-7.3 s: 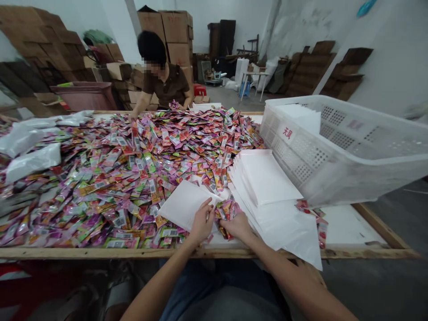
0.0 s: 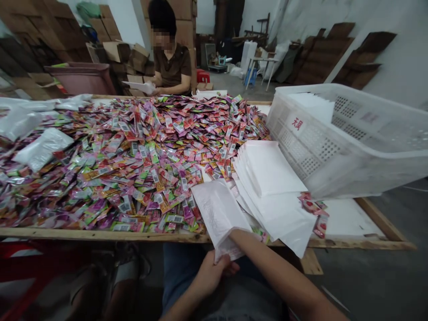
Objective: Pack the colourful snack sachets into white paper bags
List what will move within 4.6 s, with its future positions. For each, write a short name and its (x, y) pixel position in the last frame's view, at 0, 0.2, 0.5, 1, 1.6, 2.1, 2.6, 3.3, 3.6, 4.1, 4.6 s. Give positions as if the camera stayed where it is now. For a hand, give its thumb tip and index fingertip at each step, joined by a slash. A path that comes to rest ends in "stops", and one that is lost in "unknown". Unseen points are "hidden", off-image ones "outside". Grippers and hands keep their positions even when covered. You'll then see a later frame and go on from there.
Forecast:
white paper bag: (219, 217) (220, 216) (221, 217) (218, 224) (216, 210) (221, 208) hidden hidden hidden hidden hidden
left hand: (232, 253)/(234, 259) (225, 249)/(225, 241) (222, 246)/(225, 249) (190, 239)/(191, 231) (198, 232)/(198, 239) (204, 212)/(200, 214) unknown

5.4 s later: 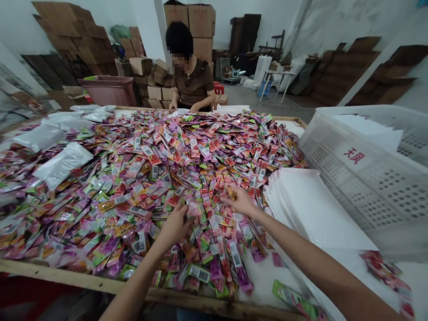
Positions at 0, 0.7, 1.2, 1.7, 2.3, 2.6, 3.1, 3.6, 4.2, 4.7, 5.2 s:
bunch of mixed-colour snack sachets: hidden hidden (216, 210) (178, 197) (190, 203) (199, 195) (198, 195) (209, 220) (221, 193) (213, 194) (216, 180)
bunch of red and pink snack sachets: hidden hidden (239, 198) (262, 190) (259, 202) (263, 227) (268, 226) (251, 231) (249, 209) (240, 197) (240, 186)
left hand: (193, 215)/(190, 211) (207, 221)/(210, 224) (222, 219)/(224, 219) (191, 194)/(187, 194) (196, 208)/(190, 205) (211, 199)/(198, 195) (208, 199)/(200, 202) (222, 230)/(208, 220) (220, 200)/(221, 187) (213, 199)/(212, 194) (224, 181)/(216, 180)
right hand: (224, 200)/(223, 199) (231, 190)/(226, 185) (243, 208)/(237, 206) (253, 199)/(253, 189) (256, 206)/(257, 205) (251, 234)/(254, 227) (260, 235)/(260, 232) (247, 238)/(253, 233) (248, 218)/(244, 210) (240, 206)/(236, 202) (234, 192)/(235, 188)

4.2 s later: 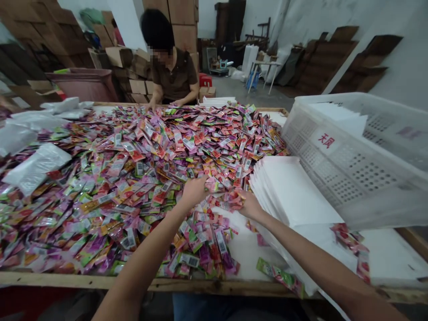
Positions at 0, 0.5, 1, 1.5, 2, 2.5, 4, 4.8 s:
bunch of mixed-colour snack sachets: (208, 185) (201, 187) (203, 173) (207, 174) (160, 187) (137, 199) (162, 205) (202, 221)
bunch of red and pink snack sachets: (235, 198) (227, 187) (226, 177) (226, 177) (241, 187) (241, 202) (281, 224) (266, 223)
left hand: (207, 192)/(208, 180) (201, 191)/(200, 187) (211, 173)/(203, 173) (209, 183)/(207, 172) (176, 188)/(171, 186) (155, 210)/(150, 206) (181, 216)/(178, 208) (213, 230)/(209, 217)
right hand: (234, 206)/(230, 199) (226, 196)/(223, 193) (221, 183)/(222, 179) (223, 186)/(222, 184) (233, 194)/(233, 192) (234, 213)/(235, 210) (254, 241)/(256, 237) (245, 230)/(248, 225)

